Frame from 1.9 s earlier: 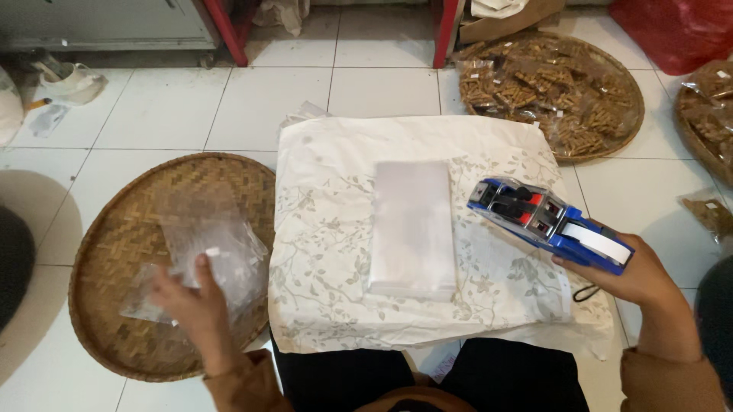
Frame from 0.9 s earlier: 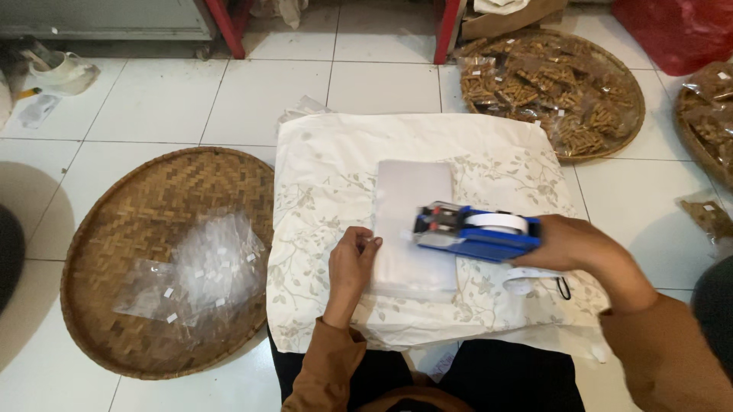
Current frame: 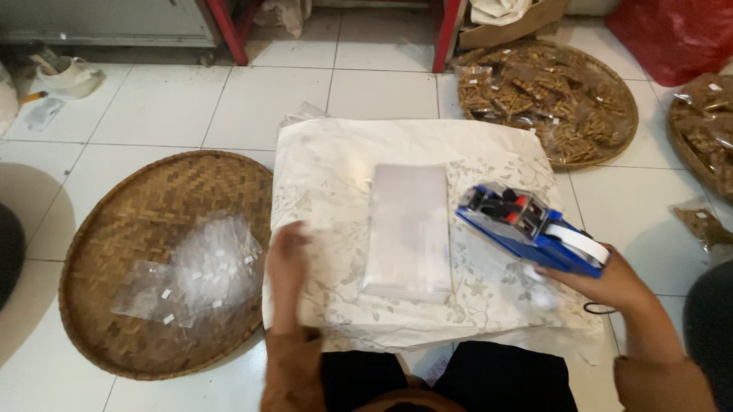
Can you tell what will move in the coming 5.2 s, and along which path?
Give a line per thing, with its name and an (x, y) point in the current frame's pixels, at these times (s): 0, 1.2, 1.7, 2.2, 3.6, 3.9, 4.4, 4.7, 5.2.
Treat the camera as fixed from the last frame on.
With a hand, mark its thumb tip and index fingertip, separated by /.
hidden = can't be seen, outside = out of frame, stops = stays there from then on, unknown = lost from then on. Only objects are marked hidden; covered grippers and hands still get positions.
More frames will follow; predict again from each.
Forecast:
blue price label gun: (530, 229) (516, 244) (557, 246) (477, 233) (503, 235) (463, 235) (492, 231) (533, 248) (536, 236)
clear plastic bag: (408, 231) (408, 231) (300, 233) (217, 258) hidden hidden hidden hidden hidden
clear plastic bag: hidden hidden (409, 230) (409, 230) (222, 249) (170, 294) hidden hidden hidden
left hand: (296, 235)/(303, 218) (379, 242)/(367, 245) (271, 256)/(276, 247) (353, 258)/(335, 239) (219, 268)/(184, 261) (372, 251)/(357, 237) (384, 243)/(364, 238) (377, 241)/(364, 248) (378, 242)/(362, 237)
right hand: (541, 274)/(546, 249) (544, 281)/(552, 256) (565, 288)/(572, 259) (503, 267)/(505, 236) (514, 274)/(517, 252) (490, 266)/(497, 241) (527, 264)/(529, 233) (557, 283)/(568, 259) (546, 287)/(540, 271)

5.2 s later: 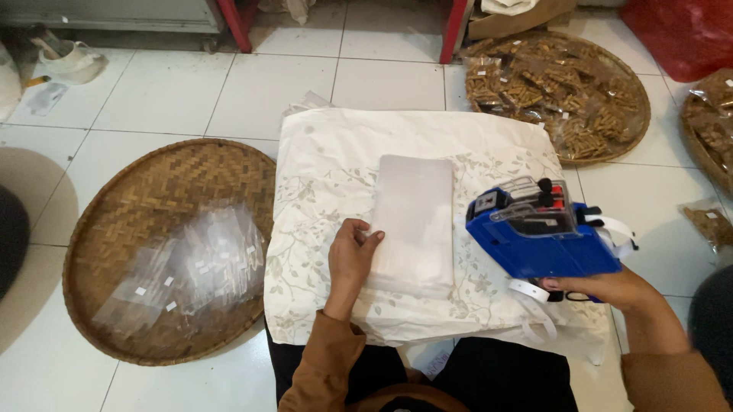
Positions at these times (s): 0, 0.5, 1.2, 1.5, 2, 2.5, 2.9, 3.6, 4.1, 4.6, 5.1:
blue price label gun: (542, 232) (457, 213) (533, 233) (569, 225) (516, 224) (457, 214) (534, 225) (471, 216) (482, 219) (547, 233) (556, 211)
clear plastic bag: (412, 223) (412, 223) (408, 223) (294, 211) (210, 253) hidden hidden hidden hidden hidden hidden
clear plastic bag: hidden hidden hidden (410, 223) (410, 223) (410, 223) (408, 223) (211, 253) hidden hidden hidden
clear plastic bag: hidden hidden hidden hidden hidden hidden hidden (410, 224) (410, 224) (410, 223) (366, 203)
left hand: (381, 234)/(365, 230) (378, 233)/(366, 237) (364, 229)/(366, 230) (264, 241)/(270, 236) (352, 239)/(340, 227) (382, 231)/(366, 230) (371, 226)/(370, 226) (349, 242)/(334, 229) (389, 236)/(365, 226) (382, 230)/(372, 238) (333, 220)/(346, 220)
right hand: (551, 284)/(544, 268) (490, 244)/(494, 217) (557, 272)/(565, 257) (553, 271)/(554, 251) (526, 271)/(527, 248) (490, 245)/(499, 216) (566, 263)/(574, 235) (503, 257)/(501, 223) (518, 251)/(533, 228) (567, 279)/(583, 259) (550, 260)/(556, 246)

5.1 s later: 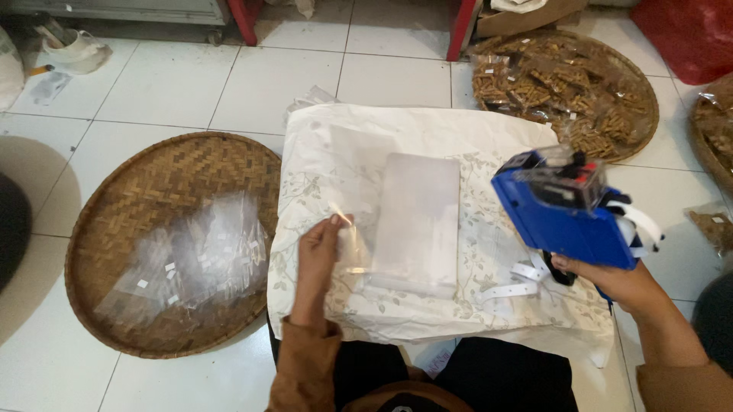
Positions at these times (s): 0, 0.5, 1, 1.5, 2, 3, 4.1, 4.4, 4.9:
blue price label gun: (565, 213) (550, 209) (549, 209) (539, 210) (492, 218) (533, 235) (485, 211) (520, 215) (541, 240)
clear plastic bag: (372, 200) (416, 222) (401, 218) (228, 219) (218, 241) hidden hidden hidden hidden
left hand: (339, 217)/(352, 217) (378, 228)/(369, 226) (358, 221)/(366, 214) (219, 242)/(193, 236) (388, 230)/(373, 217) (391, 231)/(376, 230) (386, 228)/(373, 223) (394, 220)/(370, 209) (420, 222)/(397, 187)
right hand: (557, 262)/(563, 248) (542, 258)/(546, 239) (539, 256)/(556, 235) (536, 254)/(550, 232) (511, 261)/(517, 233) (551, 277)/(558, 248) (521, 243)/(535, 219) (552, 258)/(563, 228) (569, 278)/(586, 252)

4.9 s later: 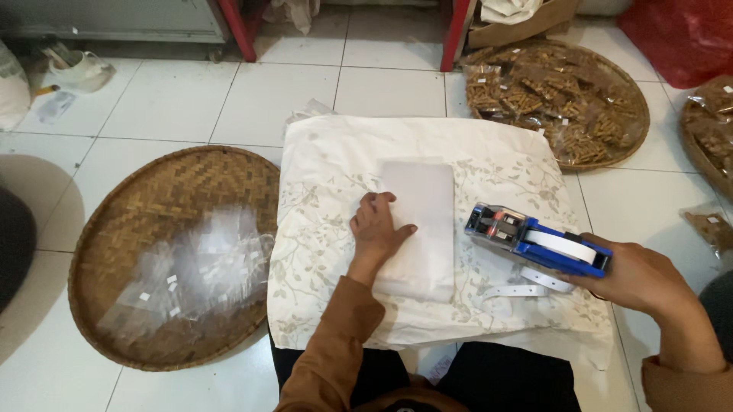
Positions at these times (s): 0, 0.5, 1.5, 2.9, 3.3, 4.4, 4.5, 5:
blue price label gun: (535, 243) (553, 241) (514, 224) (544, 232) (548, 240) (531, 214) (536, 215) (526, 206)
clear plastic bag: (417, 229) (415, 228) (213, 261) hidden hidden hidden hidden hidden
clear plastic bag: hidden hidden (415, 229) (415, 229) (413, 226) (304, 224) (254, 219) (220, 257)
left hand: (417, 228)/(393, 194) (389, 219)/(375, 213) (305, 250)/(288, 239) (381, 239)/(369, 240) (369, 235)/(361, 223) (272, 246)/(276, 243) (241, 243)/(244, 241) (368, 239)/(353, 225)
right hand: (563, 280)/(580, 254) (573, 285)/(589, 255) (524, 265)/(527, 239) (572, 272)/(588, 250) (575, 280)/(590, 250) (536, 257)/(545, 231) (539, 258)/(545, 234) (530, 253)/(535, 225)

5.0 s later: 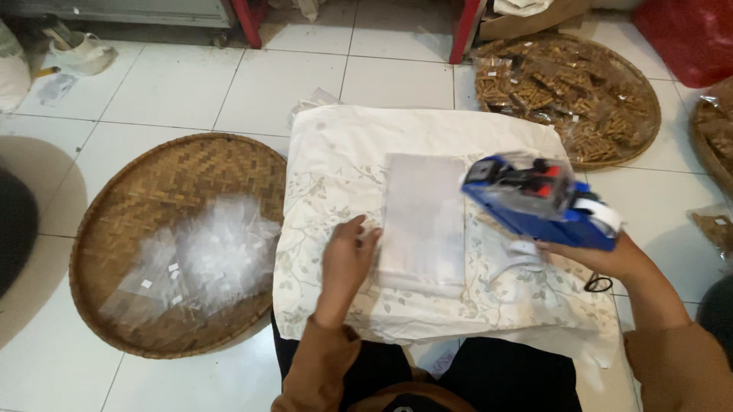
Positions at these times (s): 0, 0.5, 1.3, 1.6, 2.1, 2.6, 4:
blue price label gun: (538, 203) (468, 214) (539, 231) (538, 228) (541, 221) (550, 212) (508, 216)
clear plastic bag: (423, 221) (423, 221) (422, 221) (413, 218) (408, 219) (237, 214) (127, 260)
left hand: (377, 231)/(362, 217) (393, 226)/(379, 224) (381, 220)/(375, 214) (370, 221)/(354, 197) (371, 214)/(375, 215) (296, 207)/(270, 198) (399, 225)/(391, 214)
right hand: (541, 250)/(546, 222) (504, 244)/(511, 220) (570, 271)/(581, 241) (565, 268)/(574, 241) (559, 261)/(575, 240) (558, 253)/(554, 229) (532, 259)/(535, 226)

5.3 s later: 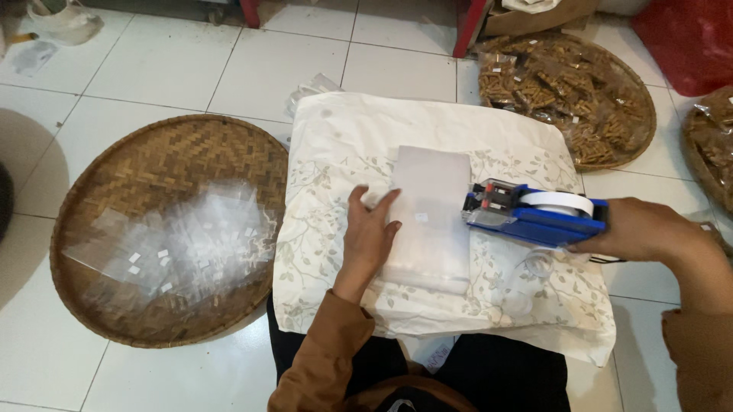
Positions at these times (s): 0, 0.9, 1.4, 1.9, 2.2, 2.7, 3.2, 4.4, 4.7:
blue price label gun: (533, 215) (560, 225) (560, 215) (493, 217) (492, 219) (535, 225) (537, 230) (519, 221) (479, 217)
clear plastic bag: (428, 217) (428, 217) (232, 183) (123, 232) stops
clear plastic bag: hidden hidden (432, 219) (432, 219) (432, 219) (432, 219) (431, 207) (232, 231) (232, 231)
left hand: (398, 223)/(397, 191) (399, 222)/(380, 183) (237, 195)/(203, 184) (410, 231)/(388, 213) (406, 229)/(386, 222) (402, 226)/(386, 222) (396, 215)/(391, 220) (385, 229)/(370, 213) (403, 223)/(387, 211)
right hand: (574, 255)/(587, 232) (581, 270)/(598, 255) (563, 261)/(560, 239) (524, 254)/(523, 223) (530, 252)/(537, 227) (569, 267)/(580, 243) (566, 271)/(578, 252) (532, 264)/(531, 237) (508, 255)/(509, 220)

